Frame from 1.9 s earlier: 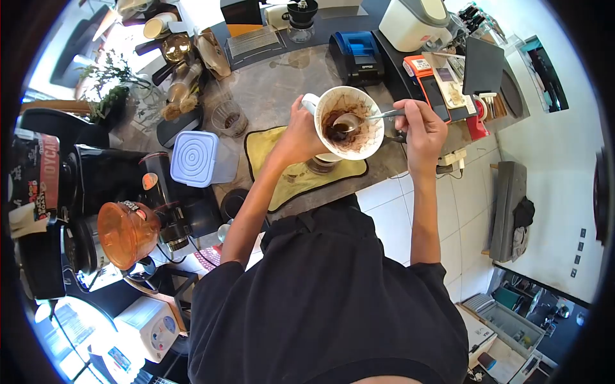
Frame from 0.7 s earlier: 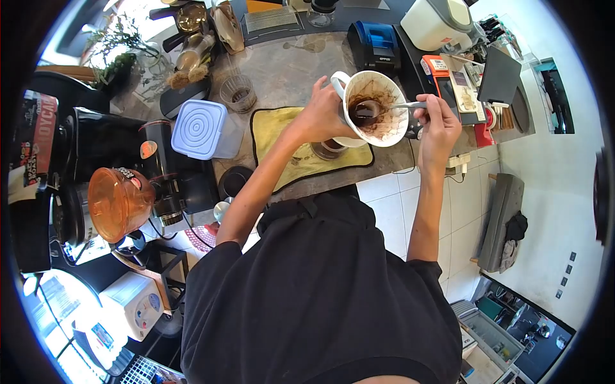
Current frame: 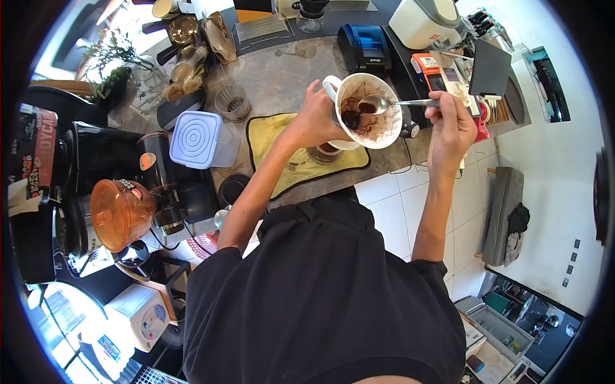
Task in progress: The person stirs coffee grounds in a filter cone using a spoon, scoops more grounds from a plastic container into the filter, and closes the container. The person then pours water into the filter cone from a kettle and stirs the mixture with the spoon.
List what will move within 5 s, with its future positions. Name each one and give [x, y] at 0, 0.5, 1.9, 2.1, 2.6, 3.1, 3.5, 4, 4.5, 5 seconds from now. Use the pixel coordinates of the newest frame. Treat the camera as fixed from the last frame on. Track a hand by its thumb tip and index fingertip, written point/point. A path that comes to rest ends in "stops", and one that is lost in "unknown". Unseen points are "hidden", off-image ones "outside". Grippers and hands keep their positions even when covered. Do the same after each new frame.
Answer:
white filter cone with coffee grounds: [368, 111] [368, 110] [368, 116] [367, 116] [366, 116] [356, 132] [349, 131] [342, 130] [337, 129] [335, 128]
metal stirring spoon: [399, 103] [391, 105] [381, 118] [387, 116] [374, 118] [368, 124] [358, 129] [349, 124] [354, 125] [357, 124]
left hand: [358, 140]/[356, 104] [359, 137]/[355, 103] [355, 145]/[355, 107] [354, 144]/[354, 108] [353, 142]/[351, 108] [347, 148]/[342, 119] [345, 147]/[337, 121] [347, 145]/[335, 113] [348, 144]/[341, 122] [343, 143]/[339, 120]
right hand: [447, 94]/[430, 92] [426, 97]/[413, 97] [415, 107]/[402, 106] [436, 108]/[422, 104] [406, 108]/[395, 108] [404, 114]/[392, 114] [383, 118]/[373, 120] [361, 122]/[357, 121] [359, 121]/[359, 118] [365, 121]/[366, 117]

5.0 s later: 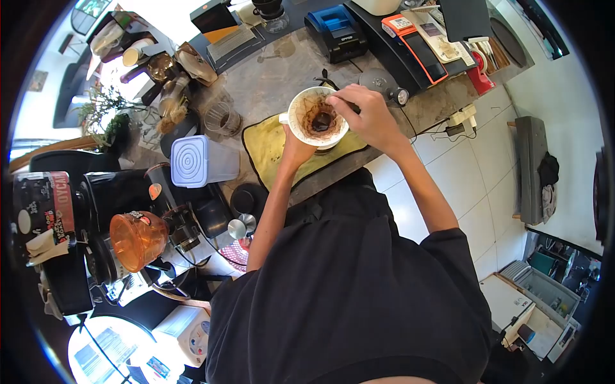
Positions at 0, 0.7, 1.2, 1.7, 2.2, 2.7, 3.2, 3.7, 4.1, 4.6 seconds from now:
left hand: [330, 130]/[320, 108] [331, 132]/[322, 109] [332, 130]/[322, 106] [328, 131]/[320, 109] [328, 132]/[320, 110] [328, 131]/[314, 108] [335, 124]/[312, 111] stops
right hand: [333, 102]/[335, 98] [334, 94]/[336, 94] [322, 98]/[323, 97] [324, 101]/[325, 99] [322, 101]/[324, 98] [318, 99]/[318, 97] [319, 84]/[318, 87] [314, 96]/[309, 95] [312, 97]/[311, 94] [321, 86]/[316, 83]

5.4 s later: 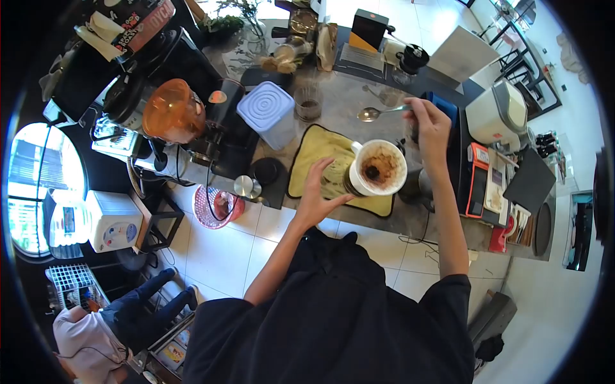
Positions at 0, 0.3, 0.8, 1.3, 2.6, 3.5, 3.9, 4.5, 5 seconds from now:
metal stirring spoon: [386, 111] [320, 92] [324, 98] stops
metal scooping spoon: hidden hidden hidden [267, 114] hidden hidden hidden hidden [299, 89]
clear plastic container: [272, 120] [272, 120] [270, 124] [277, 116] [280, 96] [303, 97] [304, 96] [313, 96] [301, 90]
blue square lid: [265, 107] [265, 107] [261, 106] [290, 141] [310, 167] stops
left hand: [351, 199]/[333, 161] [286, 168]/[257, 148] [284, 129]/[244, 106] [285, 130]/[246, 101] [293, 114]/[241, 85] [323, 116]/[281, 85] [322, 113]/[278, 82] [330, 118]/[296, 86] [321, 111]/[283, 76]
right hand: [415, 100]/[404, 102] [326, 76]/[327, 80] [254, 121]/[261, 81] [269, 158]/[292, 111] [271, 93]/[268, 89] [281, 97]/[284, 91] [290, 103]/[289, 96] [287, 93]/[290, 92] [311, 93]/[309, 94]

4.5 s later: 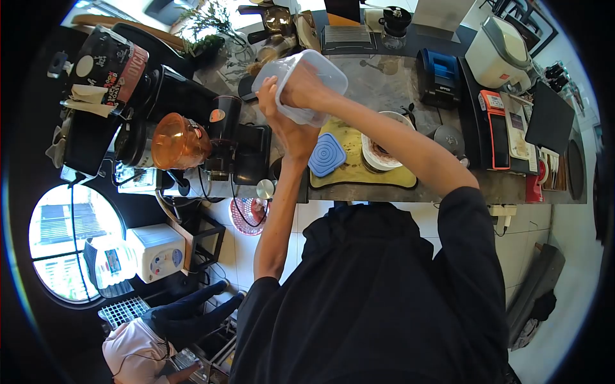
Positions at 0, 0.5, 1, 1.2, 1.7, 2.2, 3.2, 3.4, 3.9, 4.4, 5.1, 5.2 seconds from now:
metal scooping spoon: hidden [283, 87] [307, 81] [343, 79] [417, 122] [407, 110] [287, 118] [284, 120] [283, 119] [282, 118] [279, 115] [278, 115]
clear plastic container: [301, 88] [288, 86] [294, 91] [282, 92] [282, 98] [283, 107] [303, 115] [301, 117] [273, 117] [278, 108] stops
blue square lid: [326, 156] [326, 156] [326, 156] [326, 156] [326, 156] [326, 156] [326, 156] [326, 156] [326, 156] [316, 151] [303, 155] [291, 132]
left hand: [323, 105]/[274, 86] [312, 101]/[261, 81] [314, 106]/[258, 81] [312, 108]/[251, 84] [313, 112]/[253, 89] [312, 120]/[254, 96] [315, 131]/[273, 105] [312, 131]/[268, 106] [291, 131]/[239, 111] [291, 122]/[254, 100] [284, 129]/[263, 95] [283, 130]/[264, 95]
right hand: [276, 93]/[279, 90] [295, 87]/[295, 88] [325, 82]/[322, 89] [361, 83]/[359, 90] [436, 133]/[431, 131] [426, 130]/[423, 124] [293, 120]/[292, 117] [291, 123]/[291, 119] [264, 124]/[267, 120] [304, 158]/[313, 134] [290, 171]/[300, 125] [278, 158]/[278, 106]

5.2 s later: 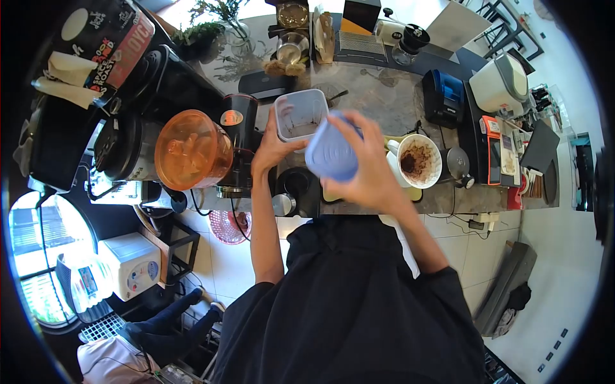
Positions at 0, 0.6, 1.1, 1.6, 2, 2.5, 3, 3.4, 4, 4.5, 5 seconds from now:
clear plastic container: [302, 116] [298, 127] stops
blue square lid: [333, 149] [293, 117] [302, 117] stops
dark gooseneck kettle with thermometer: [456, 164] [456, 164] [456, 164] [442, 162] [450, 166] [492, 181] [484, 168] [486, 178] [480, 166] [486, 162] [491, 168]
left hand: [310, 142]/[287, 100] [306, 145]/[283, 108] [331, 178]/[312, 164] [389, 134]/[390, 134] [390, 136]/[393, 151] [388, 142]/[388, 162] stops
right hand: [327, 179]/[332, 120] [288, 145]/[278, 110] [446, 186]/[468, 147] [466, 174]/[459, 173] [474, 169]/[471, 185] [517, 177]/[516, 196] [508, 160]/[511, 178] [510, 172]/[513, 186] [504, 160]/[510, 174] [508, 154]/[515, 169] [512, 160]/[517, 171]

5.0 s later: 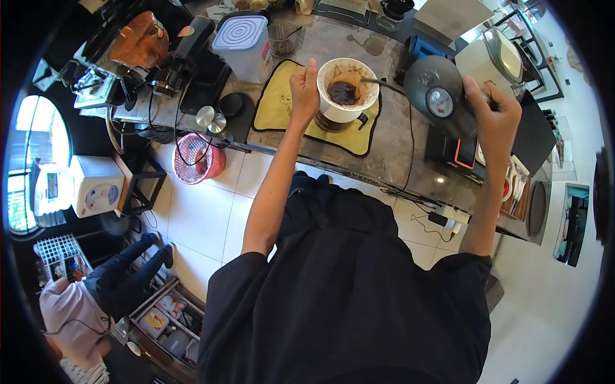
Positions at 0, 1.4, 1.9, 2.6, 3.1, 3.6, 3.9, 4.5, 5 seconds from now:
white filter cone with coffee grounds: [347, 87] [343, 86] [344, 85] [342, 87] [341, 89] [344, 95] [351, 103] [352, 109] [349, 112]
dark gooseneck kettle with thermometer: [437, 93] [446, 90] [435, 99] [422, 120] [406, 128] [403, 133] [408, 111] stops
left hand: [314, 61]/[317, 85] [345, 115]/[330, 82] [352, 109]/[344, 80] [344, 111]/[333, 86] [346, 120]/[329, 94] [346, 123]/[337, 96] [338, 124]/[335, 97] [337, 121]/[334, 86] [337, 124]/[334, 89]
right hand: [465, 80]/[480, 108] [482, 84]/[488, 115] [465, 90]/[474, 121] [457, 130]/[453, 121] [433, 139]/[420, 155] [426, 148]/[412, 155] [451, 88]/[450, 93] [293, 30]/[300, 27] [286, 23]/[291, 27]

